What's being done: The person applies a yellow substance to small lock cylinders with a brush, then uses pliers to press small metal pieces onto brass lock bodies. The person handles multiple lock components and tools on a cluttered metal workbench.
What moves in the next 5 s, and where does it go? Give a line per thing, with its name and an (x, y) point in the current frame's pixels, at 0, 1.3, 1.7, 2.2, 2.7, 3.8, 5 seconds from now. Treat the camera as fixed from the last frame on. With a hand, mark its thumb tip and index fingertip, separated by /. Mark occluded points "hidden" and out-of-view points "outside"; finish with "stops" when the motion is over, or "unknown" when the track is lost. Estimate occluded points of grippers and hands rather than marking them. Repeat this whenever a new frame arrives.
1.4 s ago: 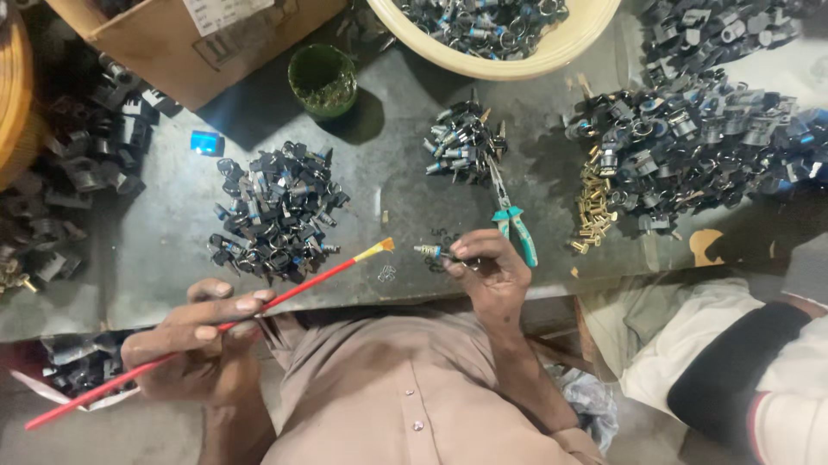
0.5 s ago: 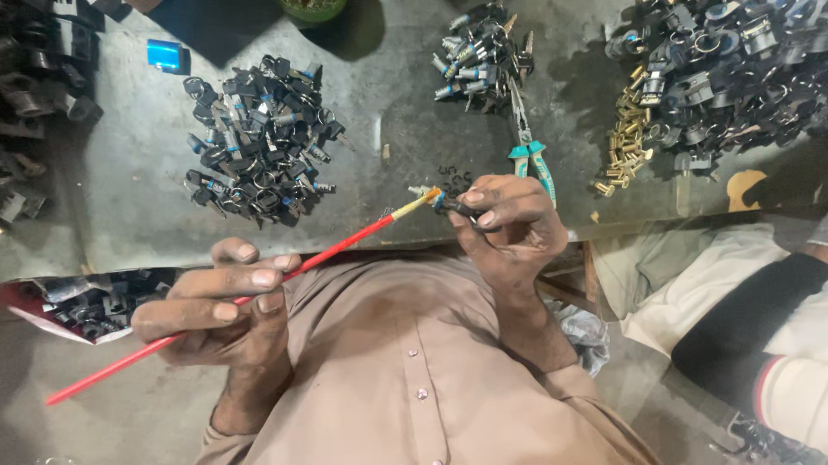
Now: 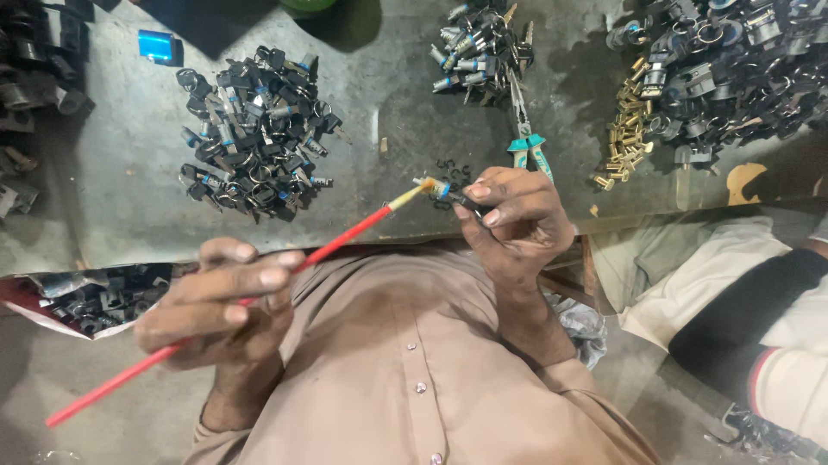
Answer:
red paintbrush: (242, 304) (77, 297) (103, 269) (228, 227) (331, 179) (264, 275) (288, 328)
lock cylinder with black keys: hidden hidden (369, 132) (408, 186) (394, 233) (441, 197) (437, 193)
left hand: (258, 301)/(207, 302) (79, 298)/(46, 311) (103, 266)/(66, 280) (214, 225)/(179, 243) (293, 186)/(257, 191) (262, 276)/(217, 292) (287, 360)/(273, 363)
right hand: (458, 207)/(493, 214) (310, 115)/(308, 103) (363, 149)/(367, 125) (412, 191)/(420, 178) (401, 236)/(411, 227) (442, 208)/(465, 200) (439, 205)/(463, 197)

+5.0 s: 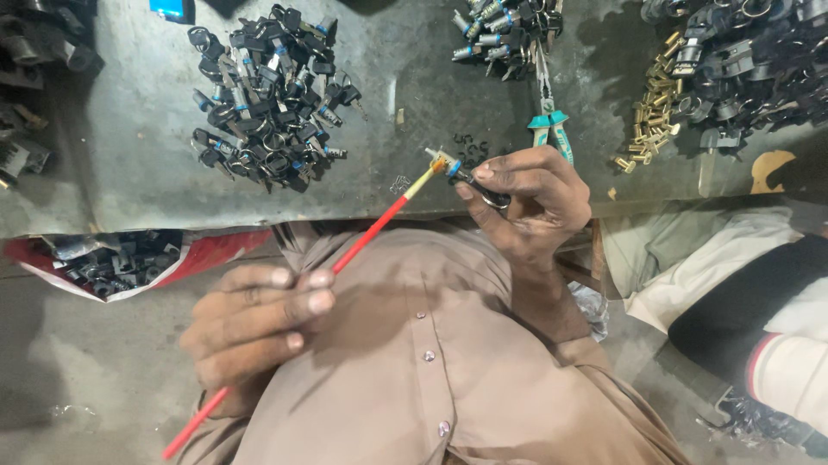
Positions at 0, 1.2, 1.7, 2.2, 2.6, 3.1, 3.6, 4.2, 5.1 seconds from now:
red paintbrush: (307, 302) (328, 304) (250, 275) (320, 262) (374, 268) (357, 276) (346, 280) (350, 278) (129, 240)
lock cylinder with black keys: (459, 172) (464, 167) (540, 84) (491, 134) (493, 152) (497, 152) (498, 161) (496, 152) hidden
left hand: (305, 335)/(292, 337) (320, 342)/(308, 341) (253, 263)/(197, 292) (325, 267)/(291, 287) (383, 280)/(350, 309) (365, 302)/(325, 320) (351, 303)/(312, 321) (348, 321)/(317, 322) (117, 256)/(84, 284)
right hand: (460, 185)/(487, 177) (469, 181)/(494, 175) (563, 79)/(570, 65) (534, 143)/(522, 134) (532, 153)/(529, 158) (531, 154)/(535, 163) (529, 169)/(533, 171) (528, 156)/(535, 165) (309, 115)/(316, 82)

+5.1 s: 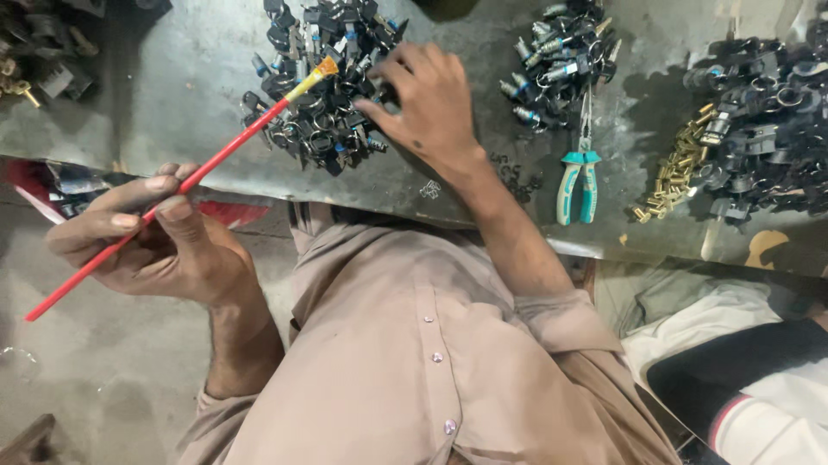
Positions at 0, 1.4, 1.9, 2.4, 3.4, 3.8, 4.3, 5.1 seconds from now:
red paintbrush: (181, 190) hidden hidden outside (304, 207) (325, 239) (325, 248) (295, 253)
lock cylinder with black keys: hidden (503, 212) (522, 201) (529, 199) (530, 204) (537, 211) (537, 210) (536, 201)
right hand: (364, 107)/(380, 78) (497, 230)/(515, 210) (518, 216)/(536, 199) (528, 210)/(544, 198) (527, 213)/(558, 211) (530, 222)/(560, 226) (528, 222)/(558, 225) (525, 224)/(554, 221)

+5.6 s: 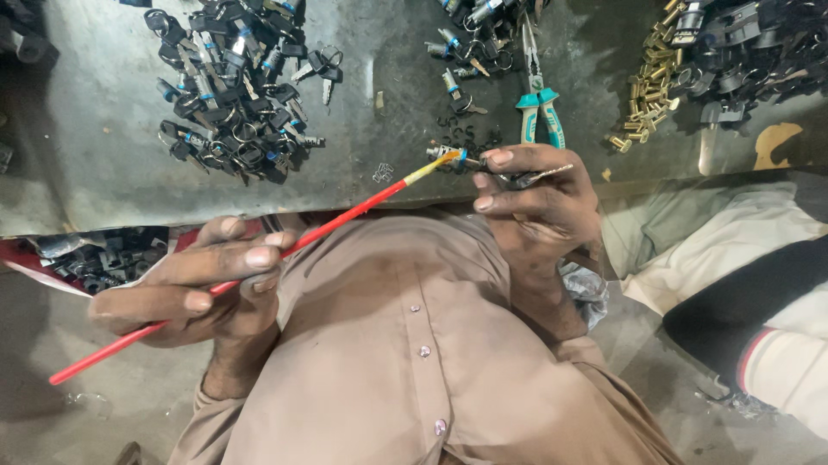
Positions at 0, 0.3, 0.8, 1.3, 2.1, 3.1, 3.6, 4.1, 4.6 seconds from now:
red paintbrush: (255, 267) (259, 264) (263, 270) (259, 288) (216, 309) (123, 238) (103, 223) (102, 143) (107, 62)
lock cylinder with black keys: (470, 160) (474, 161) (474, 162) (476, 165) (484, 147) hidden hidden hidden hidden
heap of keyed lock cylinders: (238, 88) (238, 88) (238, 88) (238, 88) (238, 88) (238, 88) (238, 88) (229, 82) (168, 22)
left hand: (259, 296)/(197, 279) (254, 265)/(195, 271) (248, 295)/(187, 288) (268, 276)/(199, 293) (217, 299)/(74, 324) (73, 266)/(27, 279) (67, 248)/(27, 262) (109, 181)/(98, 158) (113, 53)/(66, 26)
right hand: (471, 186)/(485, 207) (473, 180)/(487, 208) (475, 182)/(487, 212) (477, 185)/(487, 215) (490, 169)/(498, 190) (286, 70)/(255, 59) (293, 91)/(268, 66) (256, 188)/(209, 56) (143, 111)/outside

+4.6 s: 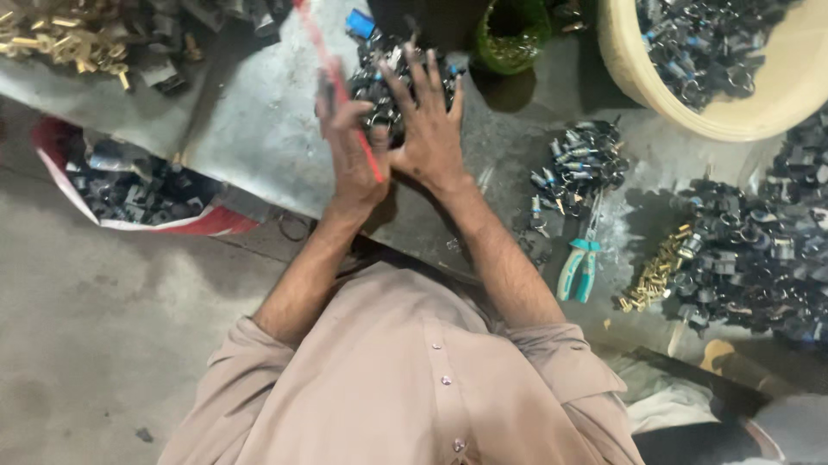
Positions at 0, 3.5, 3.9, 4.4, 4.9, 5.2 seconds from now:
red paintbrush: (339, 88) (503, 22) hidden hidden hidden hidden
teal-handled needle-nose pliers: (586, 243) (586, 243) (586, 243) (586, 243) (593, 255) (631, 298)
handful of brass lock parts: hidden (146, 81) (319, 140) (459, 188) stops
brass lock body: hidden hidden hidden hidden (430, 189) (453, 201)
left hand: (390, 102)/(376, 73) (206, 46)/(197, 63) (460, 212)/(453, 201) (449, 178)/(436, 164) (420, 195)/(431, 171) (449, 202)/(457, 190)
right hand: (337, 129)/(363, 27) (532, 279)/(541, 271) (538, 294)/(549, 286) (566, 282)/(605, 272) (577, 287)/(594, 281) (613, 316)/(595, 295)

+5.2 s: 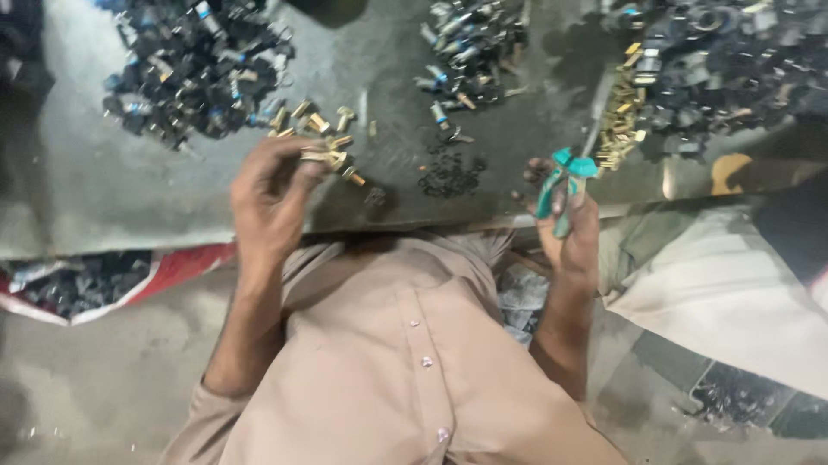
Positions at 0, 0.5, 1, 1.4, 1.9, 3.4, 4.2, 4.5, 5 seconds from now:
teal-handled needle-nose pliers: (577, 161) (444, 200) (458, 202) (482, 206) (501, 198) (491, 211) (479, 217) (481, 210) (463, 205)
brass lock body: (318, 156) (352, 184) (363, 198) (376, 212) (388, 220) (391, 224) (344, 79) stops
left hand: (315, 159)/(314, 142) (356, 187)/(351, 171) (358, 200)/(353, 179) (365, 212)/(372, 192) (377, 218)/(386, 201) (380, 231)/(387, 210) (338, 104)/(337, 79) (363, 129)/(339, 106) (367, 212)/(376, 200)
right hand: (563, 191)/(542, 174) (440, 235)/(445, 206) (461, 232)/(463, 199) (497, 213)/(518, 171) (521, 210)/(532, 150) (503, 215)/(535, 170) (482, 239)/(480, 222) (484, 240)/(466, 224) (472, 230)/(472, 203)

